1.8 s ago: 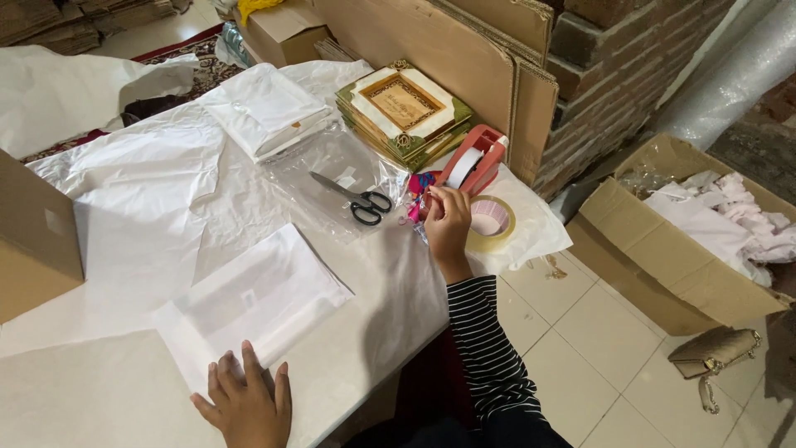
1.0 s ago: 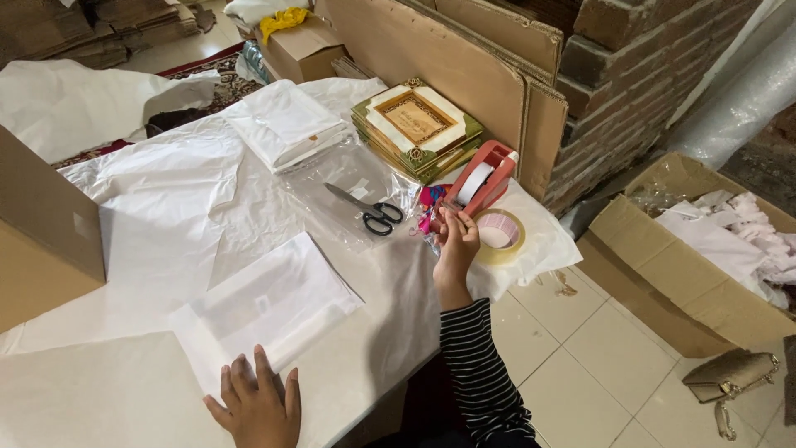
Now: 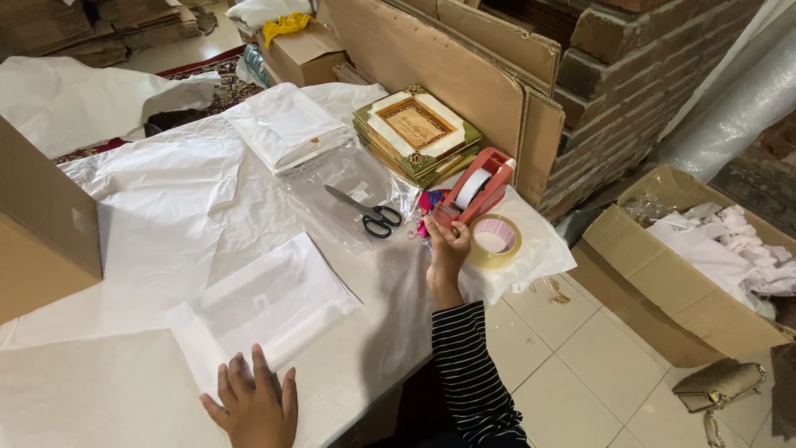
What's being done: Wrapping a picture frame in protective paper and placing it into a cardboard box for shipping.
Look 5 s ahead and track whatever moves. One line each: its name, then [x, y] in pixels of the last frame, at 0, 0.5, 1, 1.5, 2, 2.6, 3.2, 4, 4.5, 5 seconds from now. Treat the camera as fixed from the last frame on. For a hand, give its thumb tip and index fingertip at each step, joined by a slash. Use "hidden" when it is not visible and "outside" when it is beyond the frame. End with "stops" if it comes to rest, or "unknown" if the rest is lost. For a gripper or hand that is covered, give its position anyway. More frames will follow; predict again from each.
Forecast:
right hand: [428, 220]/[453, 220] [429, 220]/[448, 220] [426, 223]/[441, 223] [440, 216]/[434, 223] [440, 214]/[434, 219] [439, 214]/[436, 217] [439, 215]/[435, 220] [440, 211]/[436, 218] [441, 211]/[436, 217] [442, 214]/[432, 224]

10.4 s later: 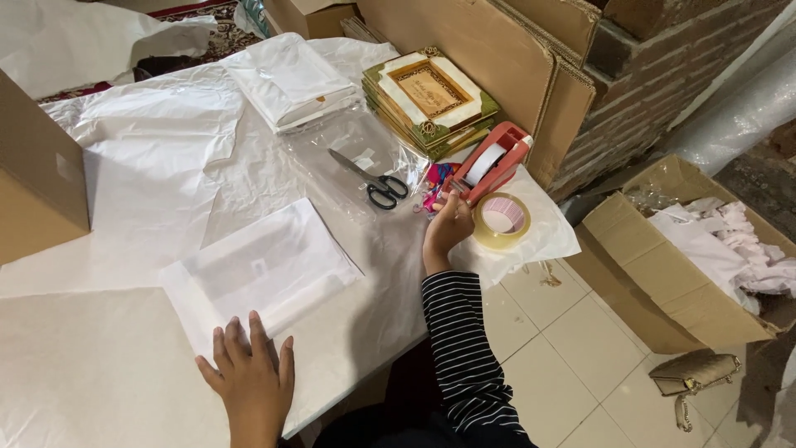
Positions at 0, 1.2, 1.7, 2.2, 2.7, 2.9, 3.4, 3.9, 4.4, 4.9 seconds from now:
piece of clear tape: hidden [443, 203] [384, 202] [267, 302] stops
right hand: [457, 193]/[441, 195] [455, 200]/[440, 198] [387, 201]/[382, 195] [270, 298]/[265, 306] [280, 300]/[262, 310] [279, 300]/[252, 297] [280, 300]/[269, 295] stops

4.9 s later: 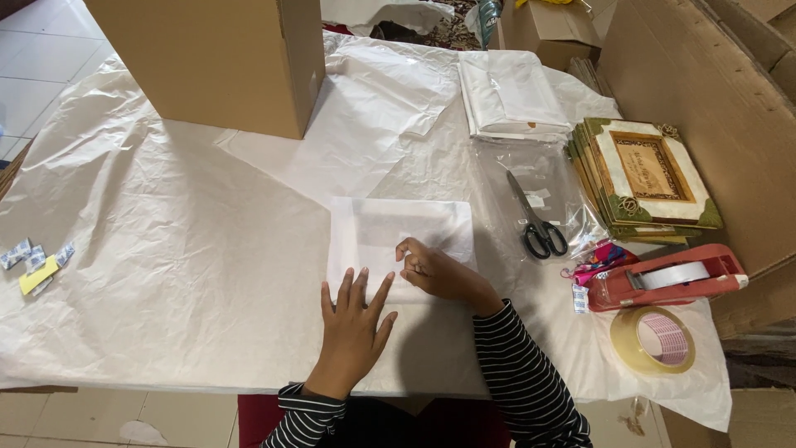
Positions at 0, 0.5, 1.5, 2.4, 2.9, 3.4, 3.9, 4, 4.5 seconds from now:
right hand: [403, 273]/[401, 265] [405, 275]/[403, 268] [400, 280]/[415, 264] [405, 281]/[424, 266] [404, 282]/[428, 267] [417, 271]/[448, 259] [403, 290]/[436, 265] [407, 290]/[439, 266] [430, 257]/[470, 247]

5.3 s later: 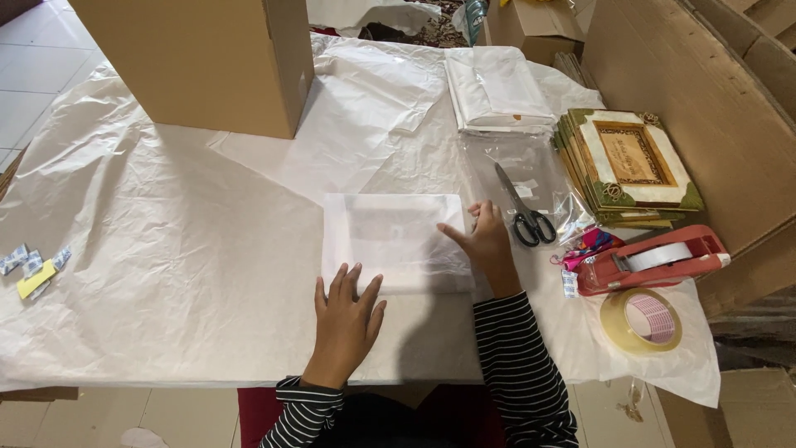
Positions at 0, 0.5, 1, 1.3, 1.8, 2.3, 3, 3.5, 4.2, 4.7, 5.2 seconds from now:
picture frame wrapped in white paper: [396, 243] [396, 242] [396, 229] [426, 209] [516, 84] [499, 81] stops
left hand: [381, 304]/[379, 278] [380, 303]/[369, 276] [380, 306]/[366, 275] [378, 302]/[351, 266] [385, 299]/[359, 268] [384, 299]/[360, 273] [361, 323]/[340, 282] [283, 291]/[263, 261] [284, 262]/[261, 233] [270, 263]/[248, 236] [274, 289]/[245, 251]
right hand: [441, 227]/[471, 212] [443, 222]/[466, 215] [447, 222]/[453, 209] [482, 204]/[489, 192] [533, 106]/[542, 106] [508, 104]/[523, 119] [450, 323]/[460, 282] [455, 319]/[461, 275] [453, 301]/[462, 258] [442, 311]/[455, 270] [453, 313]/[463, 265]

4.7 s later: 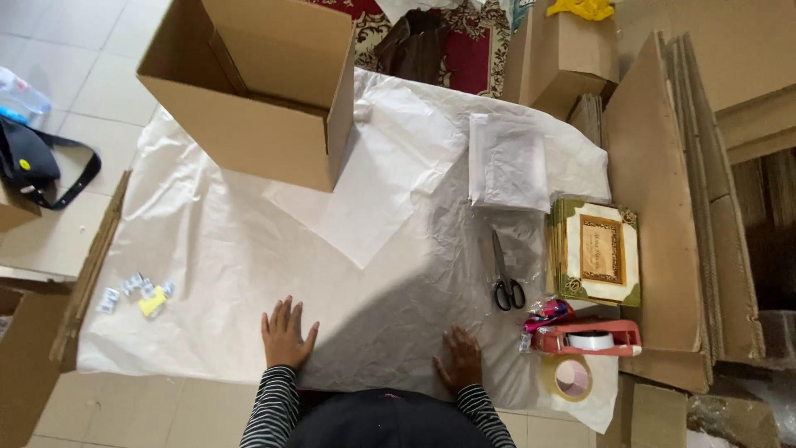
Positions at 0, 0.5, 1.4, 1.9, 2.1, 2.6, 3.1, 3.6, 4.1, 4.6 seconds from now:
empty open cardboard box: [255, 90] [255, 90] [255, 90] [223, 104] [241, 139] [389, 259] [381, 275] [384, 292] [386, 291] [390, 296]
left hand: [317, 325]/[301, 304] [320, 340]/[299, 314] [266, 190]/[225, 153] [271, 134]/[272, 132] [307, 199]/[308, 181] [413, 347]/[406, 347] [408, 359]/[419, 360] [417, 374]/[423, 366] [423, 367]/[420, 359] [386, 343]/[377, 322]
right hand: [432, 357]/[444, 330] [439, 360]/[450, 329] [441, 357]/[451, 327] [442, 356]/[454, 327] [443, 355]/[455, 326] [447, 342]/[459, 318] [504, 274]/[499, 268] [521, 197]/[509, 205] [509, 185]/[514, 200] [515, 179]/[529, 191]

